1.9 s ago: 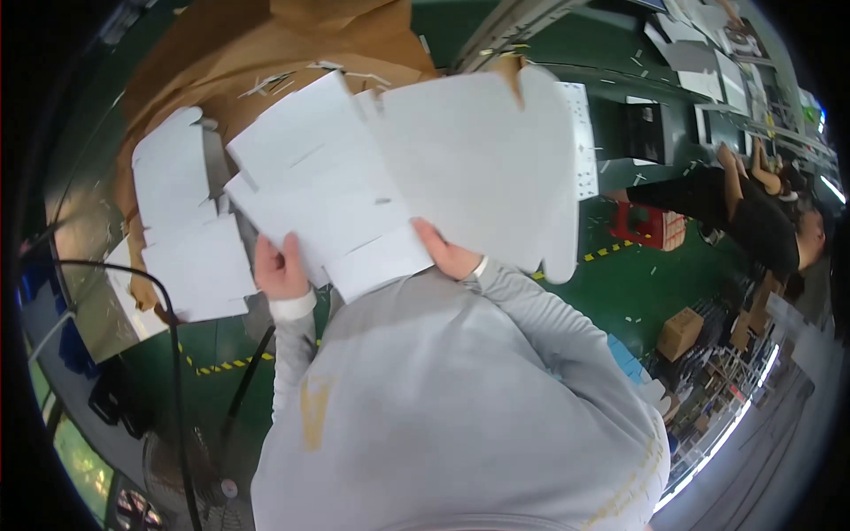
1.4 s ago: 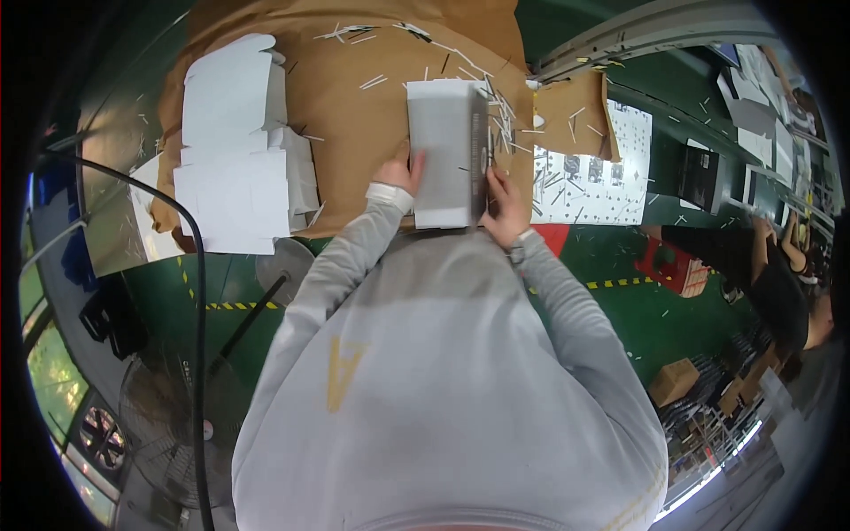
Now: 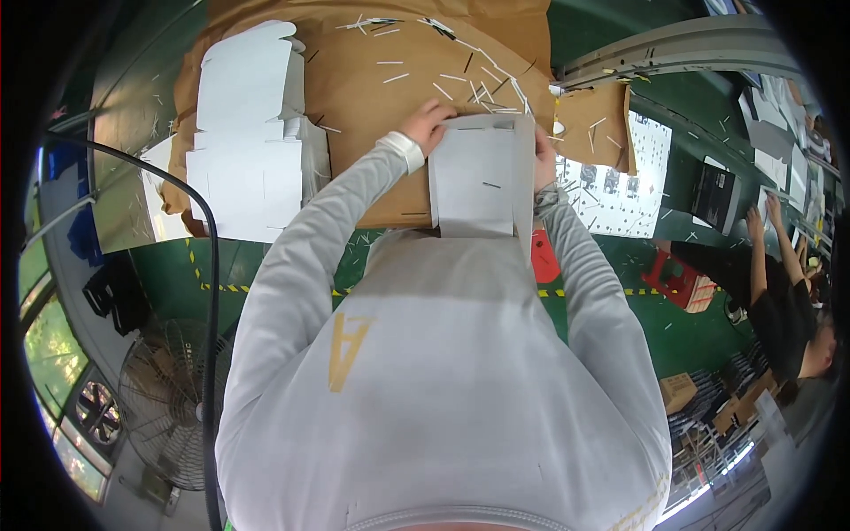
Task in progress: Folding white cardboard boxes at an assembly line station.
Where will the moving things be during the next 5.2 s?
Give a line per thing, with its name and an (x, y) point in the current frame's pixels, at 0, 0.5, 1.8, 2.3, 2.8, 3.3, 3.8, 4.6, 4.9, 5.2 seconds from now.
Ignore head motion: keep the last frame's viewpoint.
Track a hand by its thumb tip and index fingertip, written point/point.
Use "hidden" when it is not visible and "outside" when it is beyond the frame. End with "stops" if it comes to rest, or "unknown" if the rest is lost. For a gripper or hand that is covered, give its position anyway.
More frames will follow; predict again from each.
white cardboard box blank: (481, 174) (489, 173) (486, 176) (483, 184) (485, 182) (483, 180) (482, 180) (475, 176) (422, 100) (504, 113)
left hand: (443, 130)/(453, 117) (446, 125)/(449, 116) (448, 128)/(454, 121) (450, 150)/(473, 130) (464, 150)/(452, 120) (449, 137)/(444, 124) (448, 137)/(448, 134) (435, 131)/(440, 125) (387, 150)/(380, 147) (413, 187)/(413, 172)
right hand: (522, 137)/(522, 125) (523, 124)/(524, 117) (553, 122)/(548, 119) (540, 134)/(534, 124) (530, 124)/(520, 117) (529, 130)/(513, 122) (524, 134)/(509, 131) (532, 126)/(520, 119) (510, 183)/(510, 166) (491, 160)/(491, 158)

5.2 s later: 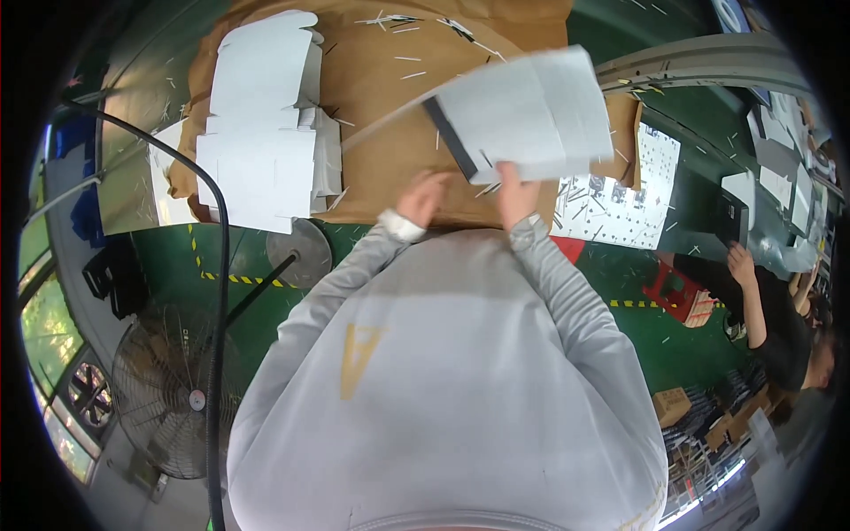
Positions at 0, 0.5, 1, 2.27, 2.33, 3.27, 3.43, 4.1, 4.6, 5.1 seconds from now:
white cardboard box blank: (515, 117) (461, 168) (479, 167) (463, 178) (461, 178) (445, 188) (433, 194) (439, 188) (430, 189) (453, 188)
left hand: (422, 186)/(423, 171) (426, 125)/(435, 128) (440, 127)/(455, 122) (438, 123)/(452, 135) (435, 124)/(451, 137) (442, 137)/(442, 135) (413, 131)/(418, 141) (423, 130)/(422, 136) (415, 130)/(419, 140) (434, 135)/(434, 130)
right hand: (501, 162)/(500, 161) (520, 169)/(532, 161) (526, 167)/(532, 158) (509, 167)/(514, 152) (509, 163)/(518, 128) (496, 182)/(493, 172) (468, 163)/(469, 167) (461, 167)/(460, 150) (469, 165)/(468, 153) (460, 155)/(461, 150)

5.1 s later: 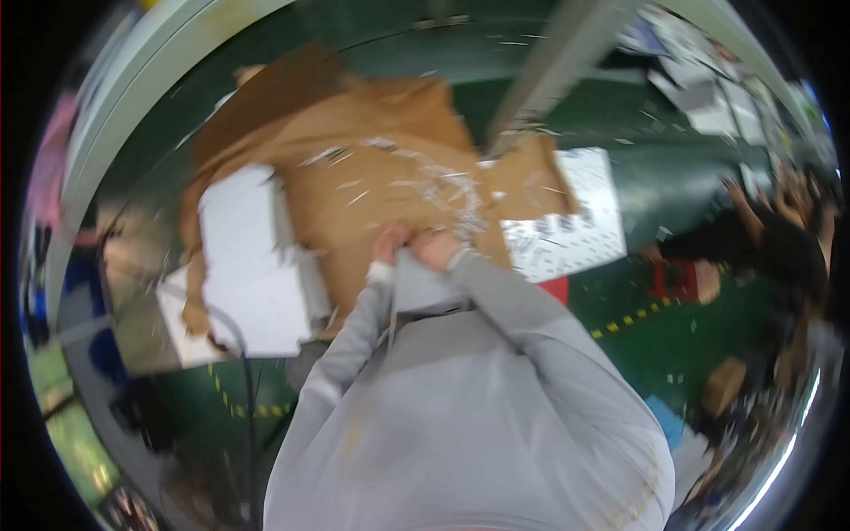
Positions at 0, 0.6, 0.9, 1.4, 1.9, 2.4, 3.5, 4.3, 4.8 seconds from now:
white cardboard box blank: (425, 281) (665, 184) hidden hidden hidden hidden hidden hidden hidden
white cardboard box blank: (250, 263) (248, 269) (340, 252) (453, 239) (461, 250) (461, 263) (466, 273) (459, 269) (458, 267)
left hand: (395, 241)/(393, 237) (313, 302)/(299, 293) (394, 336)/(384, 314) (401, 265)/(392, 249) (420, 238)/(422, 240) (425, 235)/(432, 229) (433, 229)/(431, 227) (423, 222)/(414, 224) (381, 286)/(400, 284)
right hand: (419, 252)/(420, 247) (576, 220)/(573, 220) (400, 252)/(398, 246) (495, 268)/(498, 253) (508, 235)/(502, 229) (491, 223)/(483, 222) (481, 220)/(478, 213) (511, 220)/(505, 218) (492, 266)/(495, 255)

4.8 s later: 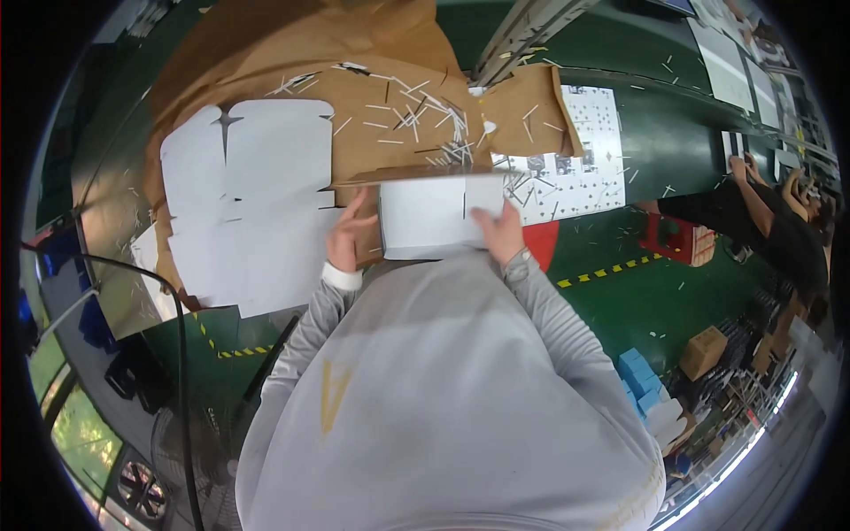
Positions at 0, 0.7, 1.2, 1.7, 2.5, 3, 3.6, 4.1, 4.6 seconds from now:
white cardboard box blank: (436, 212) (414, 195) (423, 194) (424, 201) (422, 205) (421, 213) (427, 226) (421, 229) (408, 229)
left hand: (350, 227)/(372, 225) (367, 179)/(378, 173) (376, 156)/(389, 149) (386, 153)/(400, 155) (384, 150)/(392, 156) (392, 157)/(398, 174) (367, 155)/(377, 162) (369, 154)/(372, 167) (360, 159)/(370, 167)
right hand: (477, 208)/(482, 195) (481, 163)/(494, 165) (475, 181)/(478, 172) (472, 184)/(471, 178) (469, 177)/(473, 175) (465, 186)/(466, 182) (445, 195)/(428, 173) (415, 187)/(417, 179) (434, 190)/(431, 180)

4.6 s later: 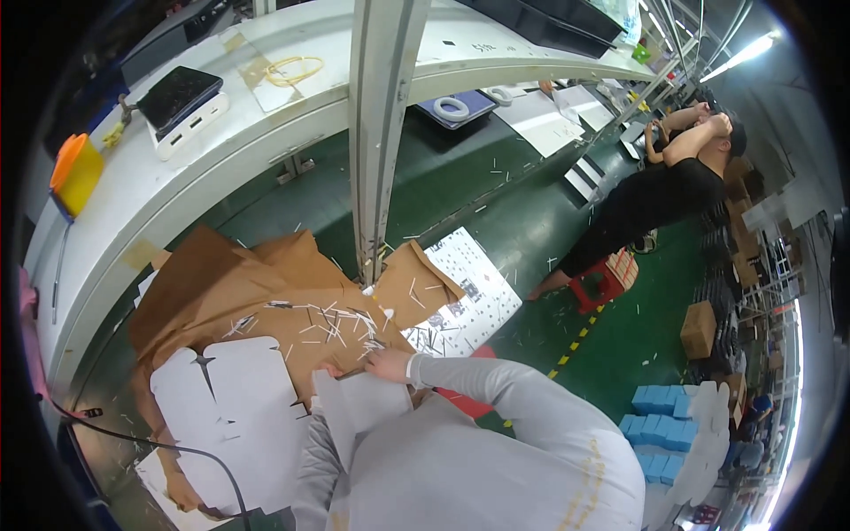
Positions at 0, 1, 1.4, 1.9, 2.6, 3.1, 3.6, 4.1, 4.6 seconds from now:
white cardboard box blank: (361, 402) (542, 210) (542, 210) hidden hidden hidden hidden hidden hidden
white cardboard box blank: (259, 418) (291, 395) (352, 341) (369, 364) (380, 375) (379, 375) (382, 382) (380, 380) (365, 388)
left hand: (311, 370)/(321, 374) (226, 443)/(219, 436) (248, 416)/(231, 406) (343, 391)/(331, 374) (338, 367)/(340, 359) (333, 355)/(328, 334) (351, 358)/(350, 351) (333, 368)/(330, 355) (336, 354)/(335, 351)
right hand: (376, 372)/(370, 366) (324, 405)/(315, 386) (388, 378)/(384, 367) (416, 388)/(409, 372) (389, 336)/(380, 335) (380, 333)/(371, 335) (387, 335)/(377, 335) (385, 332)/(374, 329) (356, 344)/(353, 339)

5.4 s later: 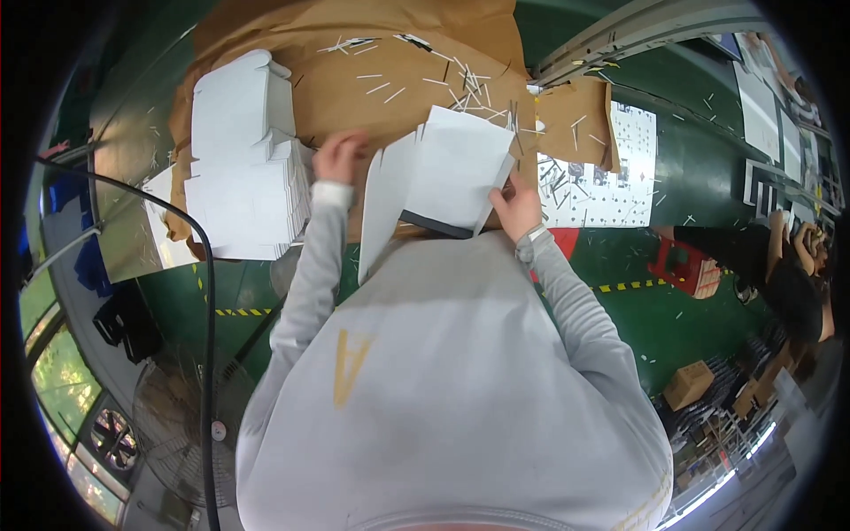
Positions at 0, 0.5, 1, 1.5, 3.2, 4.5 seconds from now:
white cardboard box blank: (442, 179) (448, 181) (444, 193) (440, 196) (694, 195) hidden
white cardboard box blank: (236, 162) (236, 162) (236, 162) (236, 162) (322, 158) (461, 177)
left hand: (353, 142)/(362, 139) (416, 143)/(426, 147) (407, 131)/(418, 132) (420, 134)/(427, 134) (382, 215)/(365, 192) (427, 151)/(435, 141)
right hand: (494, 193)/(502, 180) (489, 174)/(486, 162) (477, 171)/(460, 148) (456, 163)/(458, 158) (395, 160)/(391, 160) (511, 137)/(496, 140)

